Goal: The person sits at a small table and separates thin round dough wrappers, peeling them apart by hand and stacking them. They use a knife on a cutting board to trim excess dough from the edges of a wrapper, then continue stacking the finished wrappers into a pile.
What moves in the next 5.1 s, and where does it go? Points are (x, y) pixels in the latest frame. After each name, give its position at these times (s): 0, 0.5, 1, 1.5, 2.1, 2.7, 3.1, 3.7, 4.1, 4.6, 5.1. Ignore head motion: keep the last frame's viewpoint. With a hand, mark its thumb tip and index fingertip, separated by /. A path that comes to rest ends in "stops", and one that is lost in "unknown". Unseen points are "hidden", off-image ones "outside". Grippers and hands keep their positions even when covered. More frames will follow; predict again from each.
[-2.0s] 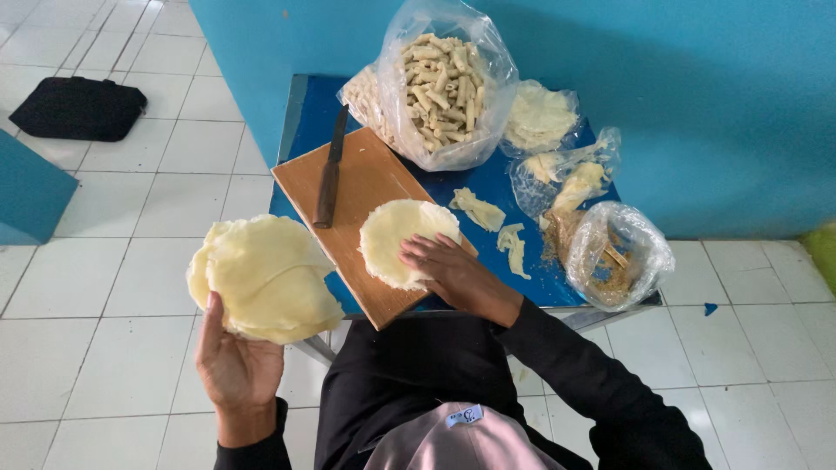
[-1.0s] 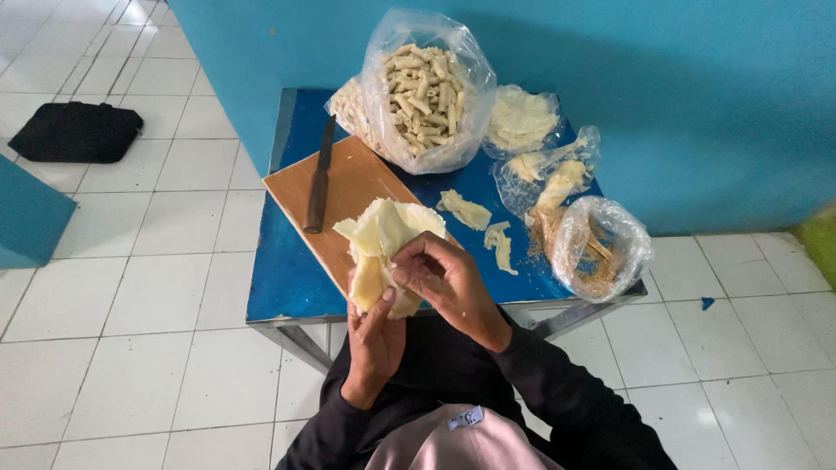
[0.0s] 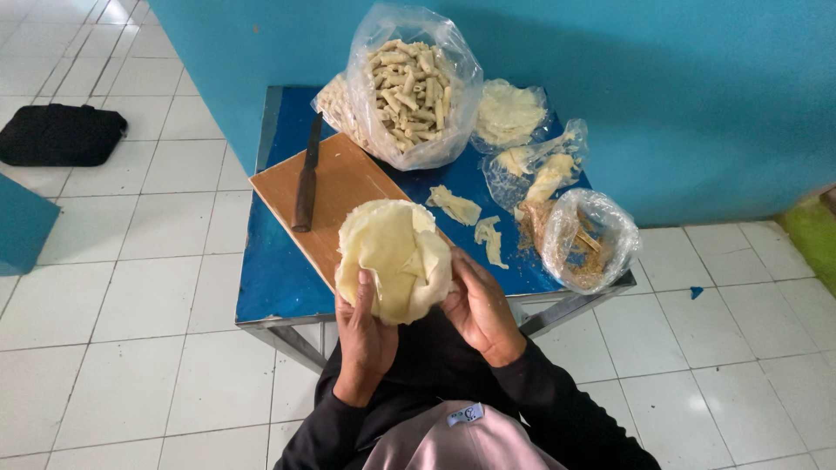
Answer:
bunch of stuck-together dough wrappers: (388, 268) (373, 270) (409, 306) (464, 335) (432, 345) (386, 367) (378, 382) (321, 407) (323, 409) (279, 379) (390, 287)
thin round dough wrapper: (431, 270) (462, 271) (487, 279) (475, 270) (455, 290) (434, 325) (427, 333) (475, 267) (384, 238) (384, 239) (393, 229)
small torn dough scrap: hidden hidden hidden hidden (492, 250) (488, 207) (467, 233) stops
left hand: (364, 273)/(364, 247) (333, 277)/(341, 249) (404, 303)/(396, 271) (468, 328)/(474, 291) (421, 337)/(426, 306) (373, 362)/(394, 336) (353, 355)/(370, 344) (289, 395)/(322, 363) (295, 405)/(318, 384) (210, 394)/(247, 356) (342, 303)/(383, 280)
right hand: (460, 253)/(436, 235) (496, 258)/(473, 247) (503, 260)/(492, 238) (481, 261)/(465, 255) (504, 240)/(484, 245) (497, 218)/(484, 206) (442, 318)/(401, 312) (501, 257)/(484, 241) (403, 261)/(382, 250) (400, 277)/(382, 244) (420, 303)/(410, 267)

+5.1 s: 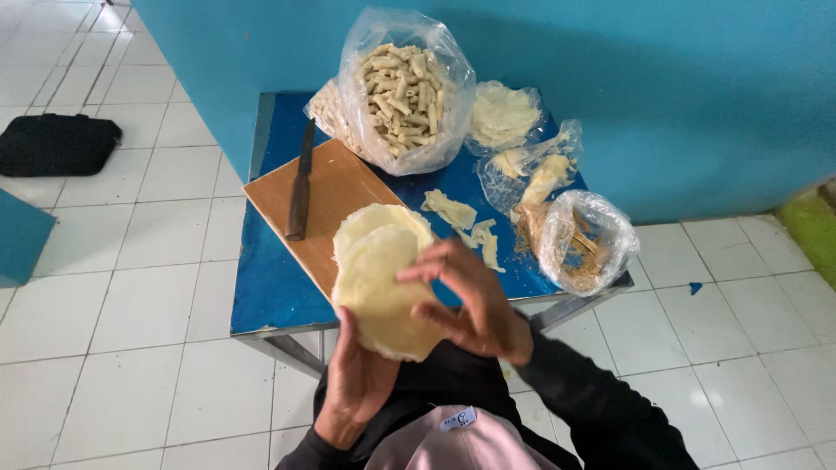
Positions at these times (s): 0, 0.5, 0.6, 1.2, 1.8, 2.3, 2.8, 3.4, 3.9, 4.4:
bunch of stuck-together dough wrappers: (387, 294) (423, 287) (422, 285) (427, 281) (421, 282) (412, 283) (429, 283) (386, 284) (381, 313) (246, 321)
thin round dough wrapper: hidden hidden hidden hidden (443, 276) (436, 300) (445, 302) (428, 307) (463, 330) (446, 190)
left hand: (339, 311)/(380, 286) (394, 297)/(426, 279) (406, 302)/(427, 283) (410, 308)/(436, 286) (426, 310)/(430, 286) (392, 300)/(407, 285) (421, 314)/(425, 274) (369, 304)/(377, 285) (341, 301)/(362, 286) (208, 340)/(226, 309)
right hand: (417, 311)/(405, 274) (448, 302)/(444, 301) (442, 310)/(440, 308) (436, 298)/(435, 292) (438, 301)/(440, 300) (474, 283)/(468, 287) (438, 302)/(454, 273) (489, 294)/(471, 284) (481, 301)/(459, 300) (458, 224)/(448, 202)

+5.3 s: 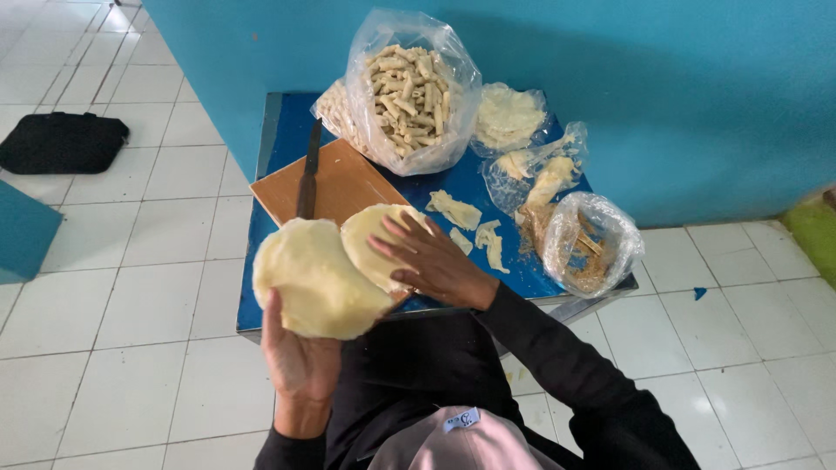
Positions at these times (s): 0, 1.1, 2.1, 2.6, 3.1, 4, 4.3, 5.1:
bunch of stuck-together dough wrappers: (315, 279) (347, 269) (252, 291) (267, 287) (277, 285) (366, 256) (379, 259) (397, 266)
thin round dough wrapper: (385, 245) (385, 227) hidden hidden hidden hidden hidden hidden
thin round dough wrapper: hidden (420, 258) (386, 246) (386, 247) (386, 247) (383, 240) stops
left hand: (269, 295)/(297, 261) (310, 291)/(338, 256) (205, 320)/(222, 278) (221, 314)/(239, 272) (228, 312)/(251, 271) (339, 280)/(377, 248) (372, 283)/(388, 257) (387, 291)/(400, 269)
right hand: (387, 277)/(370, 235) (453, 249)/(435, 236) (407, 283)/(385, 262) (426, 228)/(425, 213) (411, 236)/(400, 212) (378, 280)/(378, 275) (395, 281)/(388, 275) (414, 282)/(410, 281)

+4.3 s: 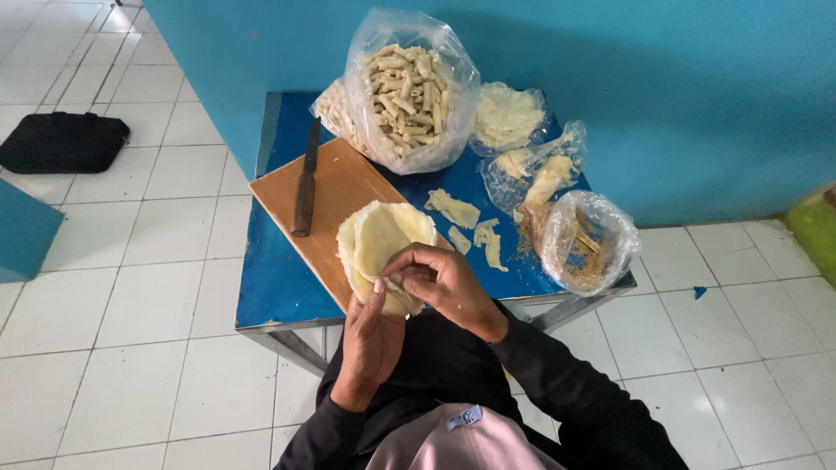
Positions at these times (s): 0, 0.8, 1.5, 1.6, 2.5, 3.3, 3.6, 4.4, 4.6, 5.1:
bunch of stuck-together dough wrappers: (378, 257) (396, 264) (410, 308) (398, 313) (251, 328) (318, 285) (352, 257) (377, 265) (380, 268) (380, 280)
thin round dough wrapper: hidden hidden (447, 306) (448, 310) (381, 242) (370, 245) (394, 235) stops
left hand: (371, 281)/(387, 256) (386, 289)/(399, 268) (385, 302)/(406, 287) (372, 306)/(395, 292) (202, 343)/(227, 312) (268, 305)/(301, 271) (326, 281)/(364, 253) (376, 288)/(387, 266) (372, 289)/(387, 271) (363, 294)/(379, 281)
right hand: (394, 279)/(387, 274) (412, 280)/(409, 279) (467, 289)/(445, 281) (474, 295)/(453, 289) (398, 274)/(377, 256) (380, 269)/(368, 229) (358, 291)/(361, 275) (379, 290)/(374, 284) (386, 284)/(381, 284) (434, 259)/(412, 250)

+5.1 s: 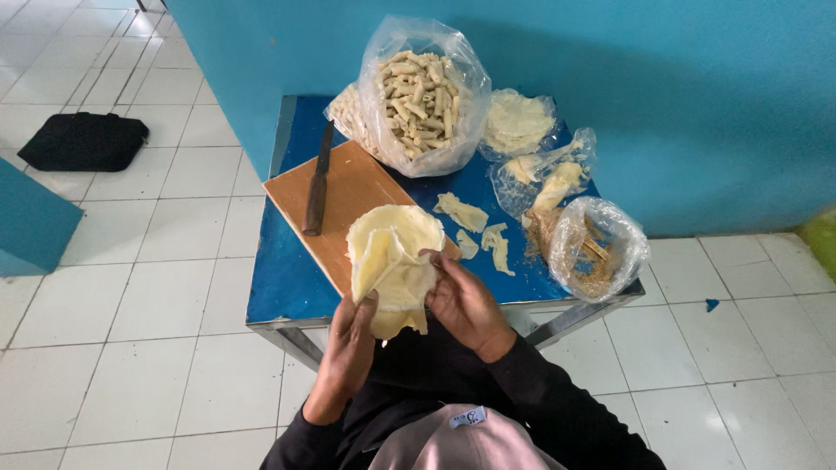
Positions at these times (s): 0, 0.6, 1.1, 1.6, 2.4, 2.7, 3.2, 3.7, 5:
bunch of stuck-together dough wrappers: (388, 281) (405, 304) (403, 298) (369, 294) (231, 320) (242, 319) (307, 286) (344, 278) (266, 310)
thin round dough wrapper: (409, 278) (421, 274) (437, 302) (431, 306) (396, 241) (397, 244) (388, 245) (400, 239) hidden
left hand: (371, 294)/(387, 283) (401, 291)/(412, 282) (379, 281)/(398, 273) (317, 280)/(343, 259) (168, 333)/(194, 301) (179, 326)/(207, 295) (246, 291)/(282, 259) (316, 287)/(353, 261) (206, 334)/(236, 298)
right hand: (442, 261)/(420, 252) (424, 285)/(421, 280) (461, 284)/(433, 281) (469, 290)/(451, 283) (403, 269)/(384, 254) (415, 282)/(391, 264) (381, 267)/(368, 220) (370, 279)/(357, 252) (397, 278)/(376, 258)

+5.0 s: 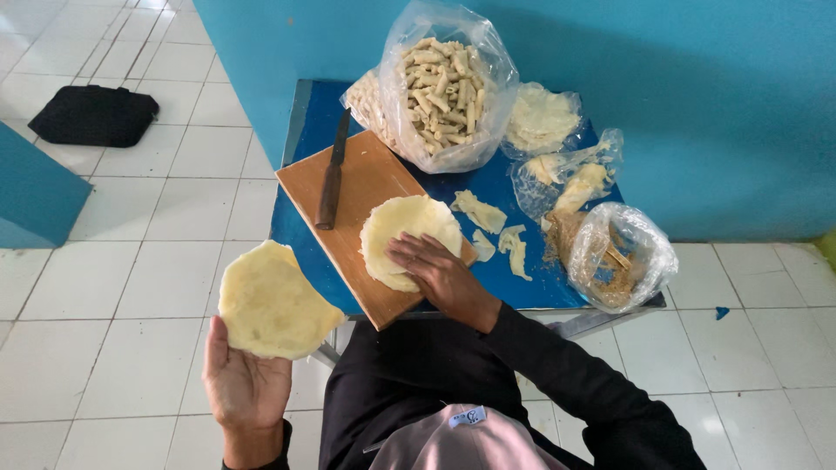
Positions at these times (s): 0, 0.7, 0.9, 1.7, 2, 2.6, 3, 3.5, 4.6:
bunch of stuck-together dough wrappers: (274, 302) (301, 284) (317, 276) (401, 274) (408, 265) (418, 264) (424, 268) (428, 288) (441, 299)
thin round dough wrapper: hidden hidden hidden hidden hidden hidden hidden (443, 276) (463, 293)
left hand: (213, 324)/(244, 288) (243, 302)/(276, 268) (263, 292)/(297, 257) (352, 292)/(386, 239) (407, 294)/(394, 238) (391, 282)/(422, 257) (417, 292)/(431, 257) (410, 295)/(418, 246) (408, 291)/(433, 275)
right hand: (408, 275)/(387, 254) (394, 262)/(375, 222) (388, 275)/(369, 230) (396, 301)/(407, 281) (421, 284)/(410, 280) (416, 299)/(417, 298) (426, 291)/(424, 291) (470, 265)/(458, 266) (486, 282)/(465, 271)

